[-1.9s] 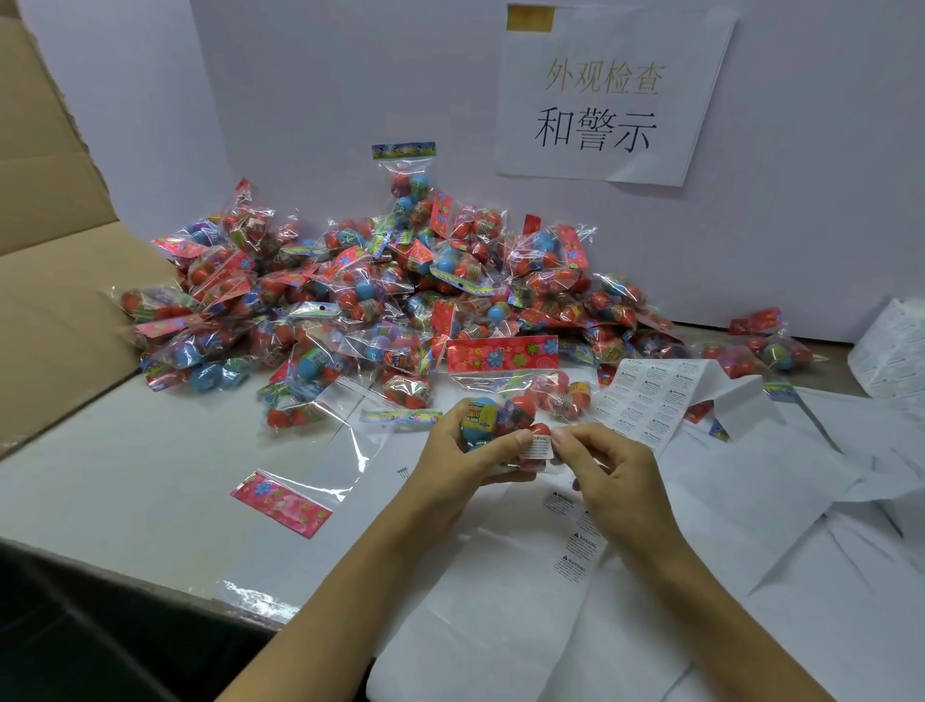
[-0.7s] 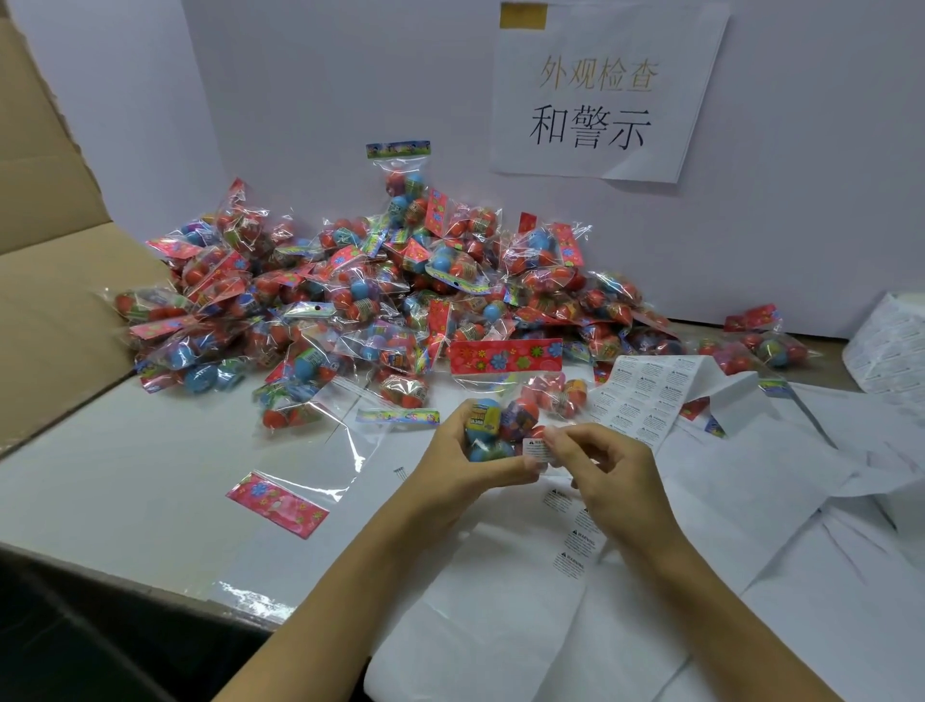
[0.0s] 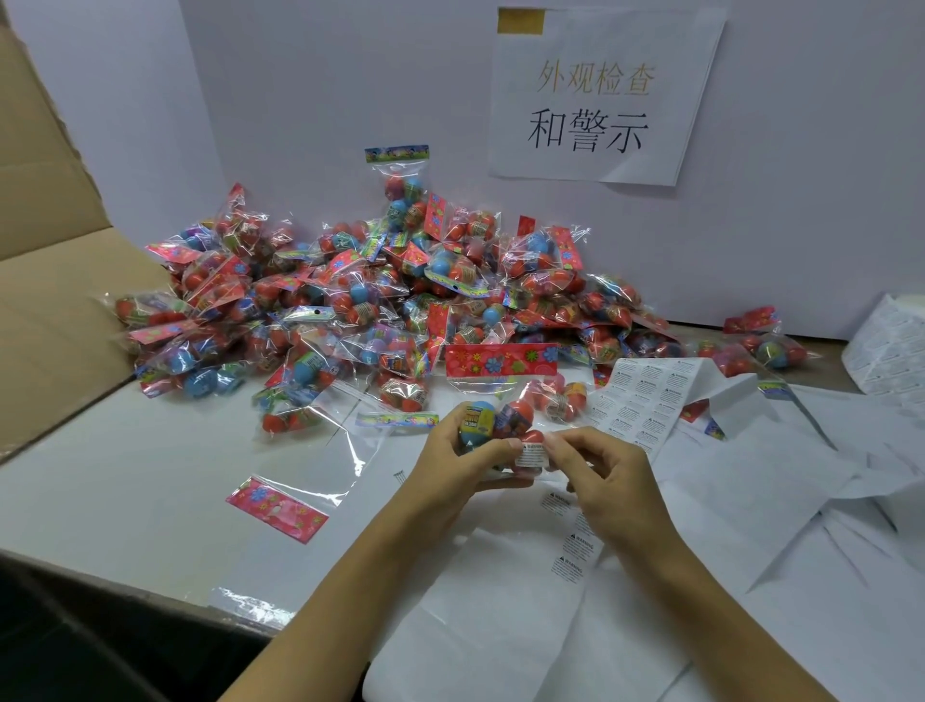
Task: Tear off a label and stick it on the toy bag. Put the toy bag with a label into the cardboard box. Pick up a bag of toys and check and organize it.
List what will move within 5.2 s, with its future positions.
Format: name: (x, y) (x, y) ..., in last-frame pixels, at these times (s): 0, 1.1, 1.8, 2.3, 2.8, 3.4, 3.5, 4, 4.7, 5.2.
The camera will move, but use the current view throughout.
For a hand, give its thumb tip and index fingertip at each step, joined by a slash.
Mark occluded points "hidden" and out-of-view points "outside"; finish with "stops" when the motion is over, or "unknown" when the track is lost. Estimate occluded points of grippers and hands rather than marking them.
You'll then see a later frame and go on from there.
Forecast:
toy egg bag with red header: (500, 417) (579, 443) hidden hidden hidden hidden hidden hidden hidden hidden
bag of red toy eggs with blue-green header: (555, 397) (555, 397) (555, 397) (555, 397) (545, 397) (490, 417) (495, 421) (516, 444) (522, 469) (530, 463)
small white warning label: (532, 454) (612, 471) hidden hidden hidden hidden hidden hidden hidden hidden
left hand: (524, 443)/(513, 418) (544, 453)/(535, 459) unknown
right hand: (547, 436)/(536, 440) (602, 439)/(606, 444) unknown

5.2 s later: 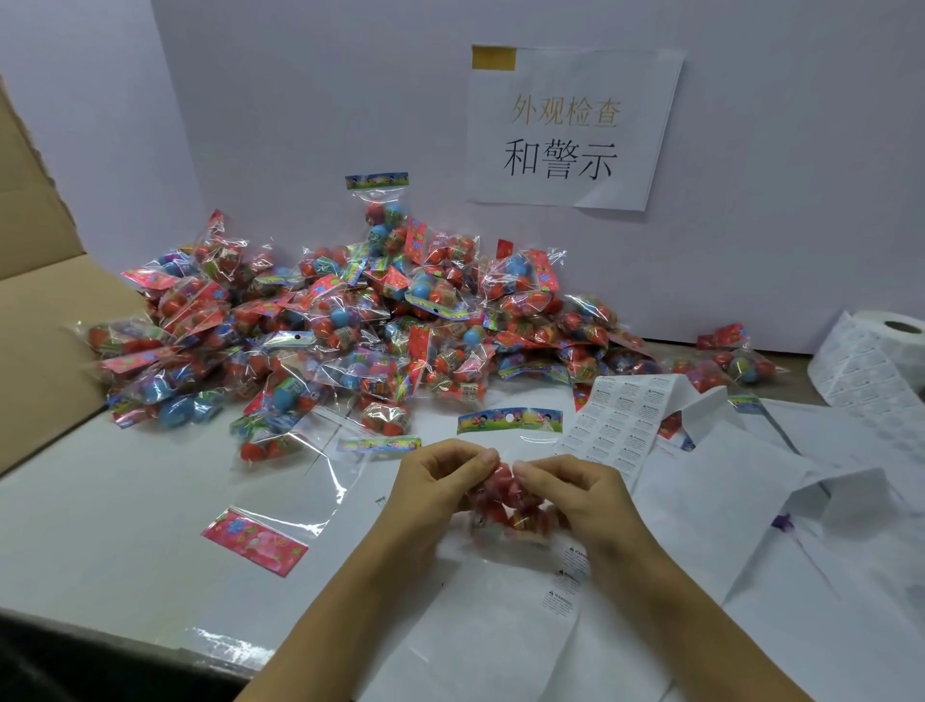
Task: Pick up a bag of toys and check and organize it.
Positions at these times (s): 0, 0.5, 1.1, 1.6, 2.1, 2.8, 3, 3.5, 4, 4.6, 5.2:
bag of red toy eggs with blue-green header: (510, 486) (514, 485) (512, 480) (508, 462) (511, 454) (514, 476) (505, 469) (520, 430) (519, 431) (529, 418) (514, 407)
left hand: (499, 453)/(504, 465) (493, 435)/(506, 460) (474, 425)/(500, 455) (468, 413)/(489, 434) (483, 436)/(483, 440) (498, 453)/(492, 461) (497, 449)/(485, 458) (478, 437)/(472, 443) (519, 477)/(499, 462) (501, 468)/(508, 457) (485, 478)/(510, 450)
right hand: (514, 467)/(508, 469) (517, 457)/(514, 476) (538, 438)/(527, 453) (509, 468)/(511, 444) (538, 447)/(516, 440) (534, 447)/(522, 445) (540, 448)/(551, 446) (529, 463)/(538, 431) (503, 463)/(507, 470) (535, 462)/(522, 493) (559, 449)/(592, 478)

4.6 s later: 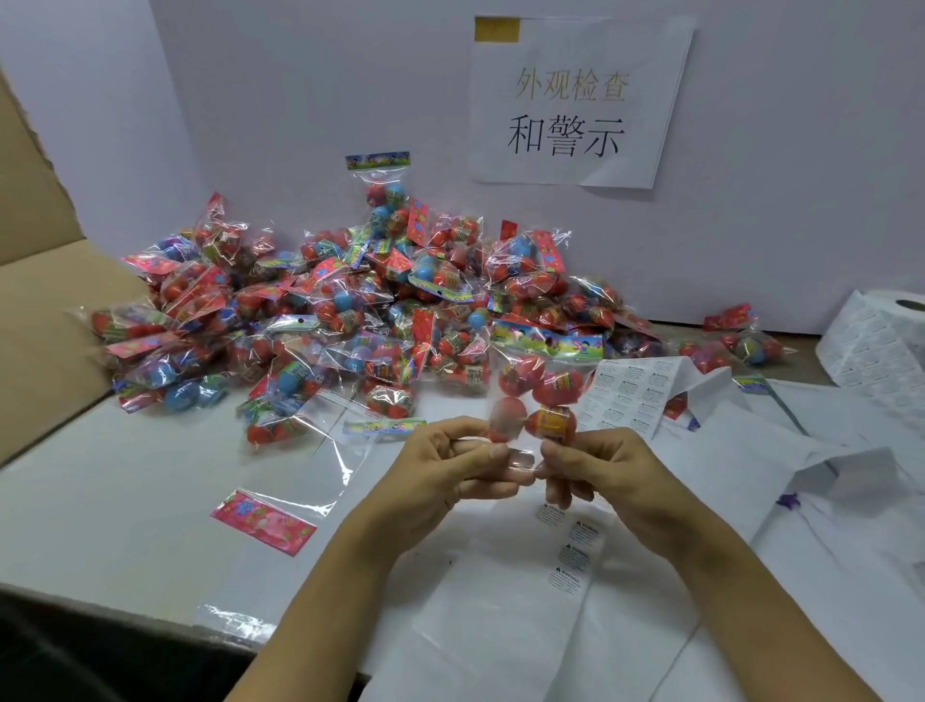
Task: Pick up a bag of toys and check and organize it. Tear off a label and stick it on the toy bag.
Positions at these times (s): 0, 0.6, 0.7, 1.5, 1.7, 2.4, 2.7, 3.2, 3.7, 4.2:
bag of red toy eggs with blue-green header: (536, 398) (520, 387) (525, 393) (549, 488) (548, 494) (543, 464) (520, 435) (465, 425) (464, 417) (464, 417)
long white label backing strip: (613, 423) (613, 423) (613, 423) (613, 423) (613, 423) (613, 423) (613, 423) (613, 423) (541, 445) (524, 446)
left hand: (508, 448)/(515, 437) (492, 458)/(517, 430) (494, 462)/(519, 433) (539, 450)/(539, 468) (539, 462)/(538, 471) (521, 443)/(521, 448) (502, 436)/(495, 427) (504, 457)/(481, 455) (518, 471)/(496, 450) (519, 475)/(496, 449)
right hand: (543, 442)/(529, 472) (566, 428)/(600, 458) (590, 406)/(622, 444) (544, 436)/(532, 433) (539, 434)/(530, 447) (548, 427)/(530, 441) (561, 405)/(541, 411) (566, 417)/(552, 425) (561, 430)/(558, 419) (519, 470)/(526, 455)

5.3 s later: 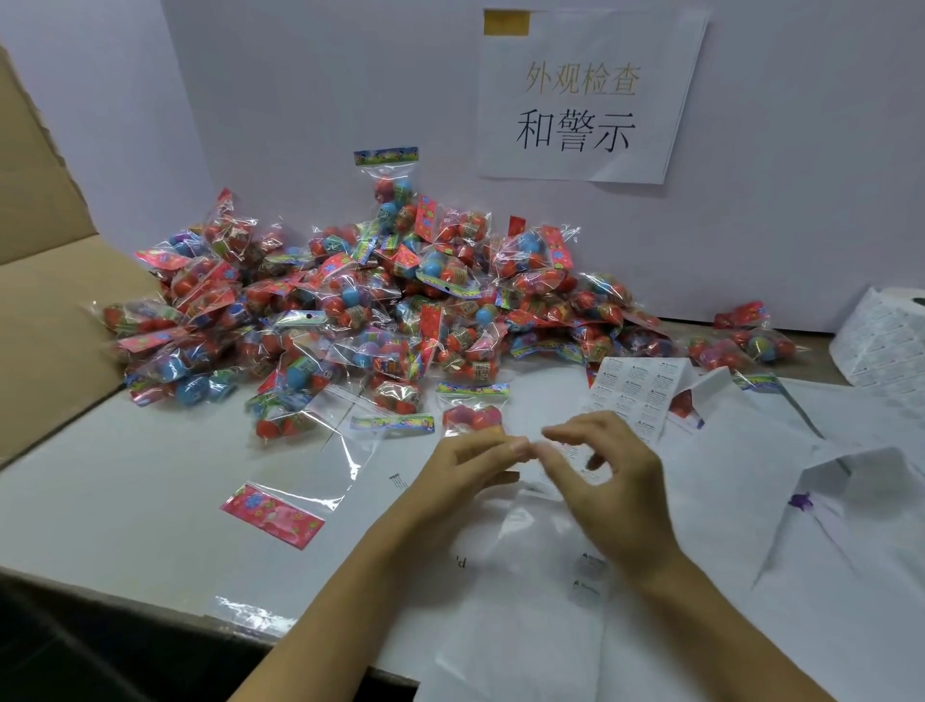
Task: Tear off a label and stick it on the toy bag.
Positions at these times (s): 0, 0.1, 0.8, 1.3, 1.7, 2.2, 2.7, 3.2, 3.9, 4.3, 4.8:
bag of red toy eggs with blue-green header: (473, 415) (473, 415) (478, 425) (540, 433) (514, 484) (520, 485) (513, 446) (496, 429) (506, 434) (506, 432) (497, 425)
small white warning label: (538, 443) (528, 425) (533, 388) (644, 374) (587, 388) (591, 385) (615, 384) (536, 453) (528, 469) (527, 469) (524, 458)
long white label backing strip: (556, 470) (555, 470) (591, 468) stops
left hand: (527, 440)/(542, 447) (532, 440)/(542, 447) (471, 462)/(486, 427) (522, 436)/(496, 384) (505, 442)/(490, 438) (519, 439)/(495, 425) (532, 468)/(521, 437) (507, 439)/(502, 411) (526, 472)/(515, 419) (533, 478)/(516, 419) (521, 469)/(501, 414)
right hand: (541, 446)/(547, 430) (506, 485)/(520, 426) (514, 462)/(529, 398) (549, 445)/(633, 371) (526, 457)/(579, 384) (531, 454)/(581, 390) (564, 411)/(605, 386) (541, 449)/(546, 462) (532, 467)/(544, 476) (530, 466)/(543, 475) (545, 439)/(550, 448)

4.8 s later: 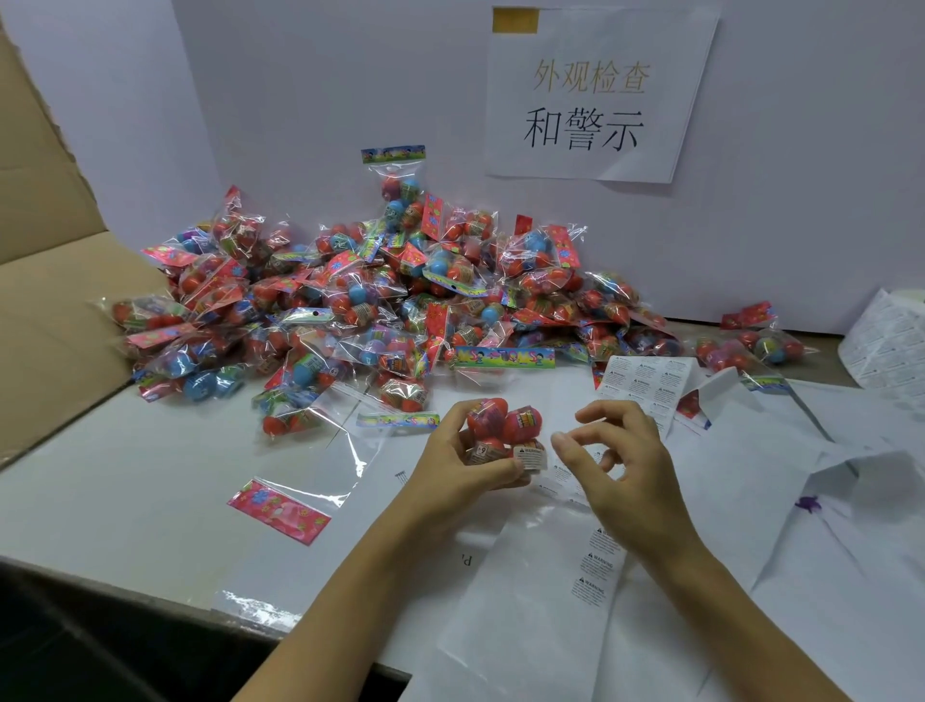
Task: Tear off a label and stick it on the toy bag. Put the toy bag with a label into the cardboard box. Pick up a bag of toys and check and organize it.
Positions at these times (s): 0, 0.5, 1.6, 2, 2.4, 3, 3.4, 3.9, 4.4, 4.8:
bag of red toy eggs with blue-green header: (503, 424) (505, 427) (501, 423) (499, 420) (495, 417) (522, 437) (577, 425) (659, 582) outside hidden
small white warning label: (530, 457) (532, 463) (528, 458) (525, 455) (522, 452) (539, 478) (590, 464) (704, 626) outside hidden
left hand: (527, 468)/(507, 413) (529, 456)/(510, 410) (523, 454)/(506, 407) (519, 451)/(504, 406) (517, 448)/(502, 406) (531, 471)/(525, 417) (522, 439)/(512, 426) (554, 494)/(544, 490) (565, 511)/(558, 485) (533, 485)/(530, 469)
right hand: (551, 439)/(557, 447) (538, 455)/(545, 461) (545, 440)/(552, 452) (541, 445)/(547, 450) (535, 456)/(539, 449) (555, 430)/(549, 432) (608, 408)/(607, 413) (668, 523)/(667, 521) outside outside

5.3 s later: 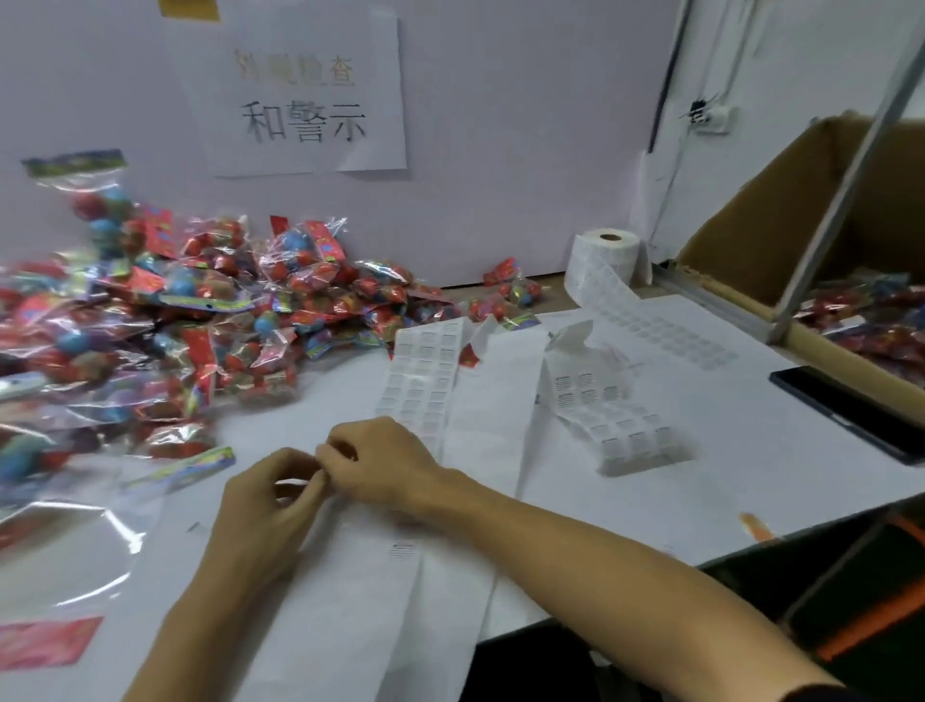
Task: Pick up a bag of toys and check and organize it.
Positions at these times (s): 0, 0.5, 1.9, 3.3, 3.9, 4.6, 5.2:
bag of blue and red toy eggs: (22, 456) (22, 456) (22, 456) (303, 414) (335, 468) (338, 466) (329, 426)
left hand: (330, 478)/(334, 480) (245, 455)/(218, 452) outside (292, 420)/(289, 395) (323, 439)/(334, 443) (319, 430)/(330, 436) (300, 421)/(314, 414)
right hand: (327, 450)/(331, 464) (332, 468)/(331, 474) (333, 468)/(332, 473) (330, 430)/(335, 451) (324, 418)/(323, 434) (334, 420)/(331, 425) (344, 415)/(349, 395)

